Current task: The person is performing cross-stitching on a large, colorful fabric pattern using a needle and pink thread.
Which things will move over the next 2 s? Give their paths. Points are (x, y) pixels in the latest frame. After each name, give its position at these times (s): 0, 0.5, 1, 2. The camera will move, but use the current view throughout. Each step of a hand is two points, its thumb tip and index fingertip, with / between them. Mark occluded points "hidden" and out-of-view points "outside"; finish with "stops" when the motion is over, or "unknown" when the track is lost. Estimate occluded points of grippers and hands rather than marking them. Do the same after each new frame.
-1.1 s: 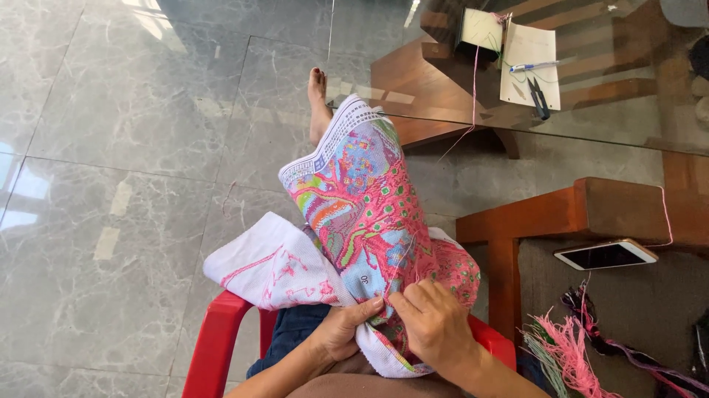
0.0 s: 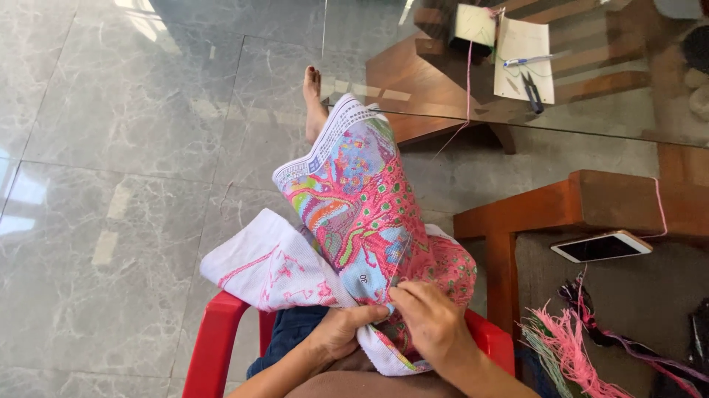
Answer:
needle with pink thread: (391, 280) (395, 351) (424, 353) (396, 320)
left hand: (387, 311)/(396, 288) (387, 308)/(393, 290) (384, 302)/(394, 288) (380, 298)/(392, 289)
right hand: (392, 303)/(392, 289) (394, 374)/(403, 385) outside (402, 295)/(394, 292)

